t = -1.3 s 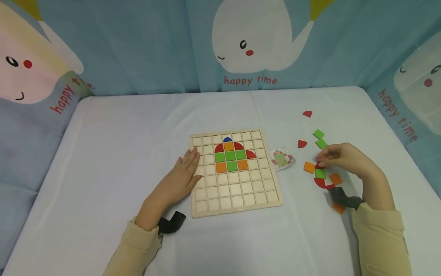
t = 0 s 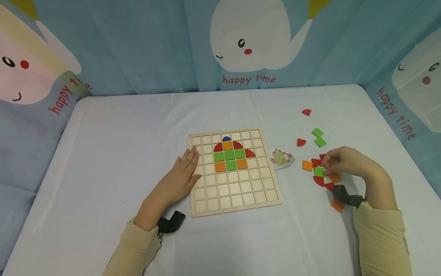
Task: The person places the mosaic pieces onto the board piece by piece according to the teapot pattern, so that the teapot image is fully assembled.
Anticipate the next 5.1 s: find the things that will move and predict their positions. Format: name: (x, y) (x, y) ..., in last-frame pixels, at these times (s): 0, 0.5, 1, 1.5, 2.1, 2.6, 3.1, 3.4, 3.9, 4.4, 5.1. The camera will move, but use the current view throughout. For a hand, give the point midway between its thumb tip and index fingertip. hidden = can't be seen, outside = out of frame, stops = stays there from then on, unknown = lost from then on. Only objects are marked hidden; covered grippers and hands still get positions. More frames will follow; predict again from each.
green square tile: (319, 172) (317, 173) (316, 172) (316, 172) (316, 161) (314, 152) (303, 148) (282, 150) (253, 158) (233, 167) (222, 178)
right hand: (320, 173) (316, 175) (316, 176) (316, 175) (316, 165) (316, 155) (302, 151) (282, 152) (250, 160) (231, 168) (219, 178)

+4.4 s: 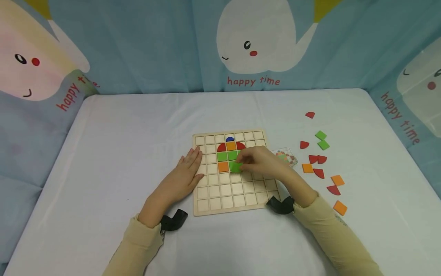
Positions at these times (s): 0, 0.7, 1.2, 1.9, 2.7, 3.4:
green square tile: (236, 167) (225, 178) stops
right hand: (234, 168) (222, 177) (221, 178) (234, 171) (295, 162) (307, 166)

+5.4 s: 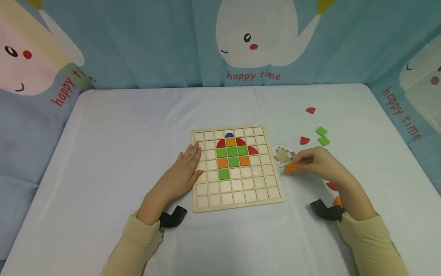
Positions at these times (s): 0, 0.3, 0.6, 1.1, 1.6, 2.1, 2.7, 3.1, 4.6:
orange square tile: (290, 169) (276, 168) (271, 169) (270, 169) (246, 173) (236, 173) stops
right hand: (289, 170) (275, 169) (269, 169) (268, 169) (244, 171) (233, 172) (235, 170) (256, 165) (320, 154)

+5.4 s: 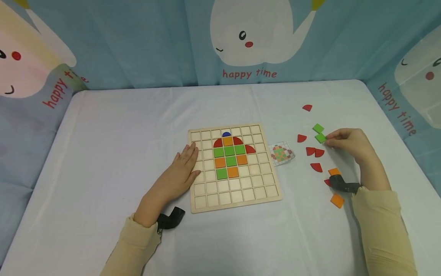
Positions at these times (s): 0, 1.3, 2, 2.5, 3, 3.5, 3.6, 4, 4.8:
green square tile: (320, 138) (321, 139) (320, 134) (313, 130) (295, 136) (276, 147) (273, 149) (268, 152) (248, 166)
right hand: (323, 139) (321, 140) (321, 134) (313, 131) (295, 137) (275, 148) (271, 151) (266, 155) (247, 167)

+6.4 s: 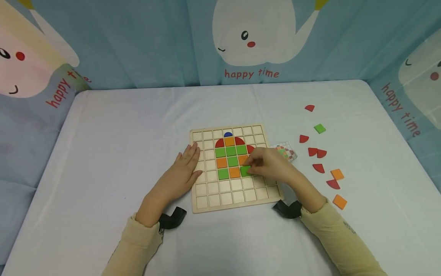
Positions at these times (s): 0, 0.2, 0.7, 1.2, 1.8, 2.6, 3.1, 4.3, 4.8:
right hand: (242, 171) (243, 170) (252, 161) (277, 147) (296, 141) (313, 145) (312, 148) (314, 150) (314, 143)

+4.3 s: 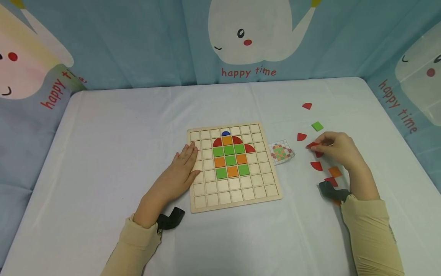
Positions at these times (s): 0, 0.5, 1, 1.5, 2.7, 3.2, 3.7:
red quarter-circle tile: (311, 146) (313, 142) (315, 141) (315, 140) (298, 140) (283, 142) (267, 152)
right hand: (312, 148) (312, 142) (312, 141) (311, 141) (297, 139) (281, 142) (264, 151)

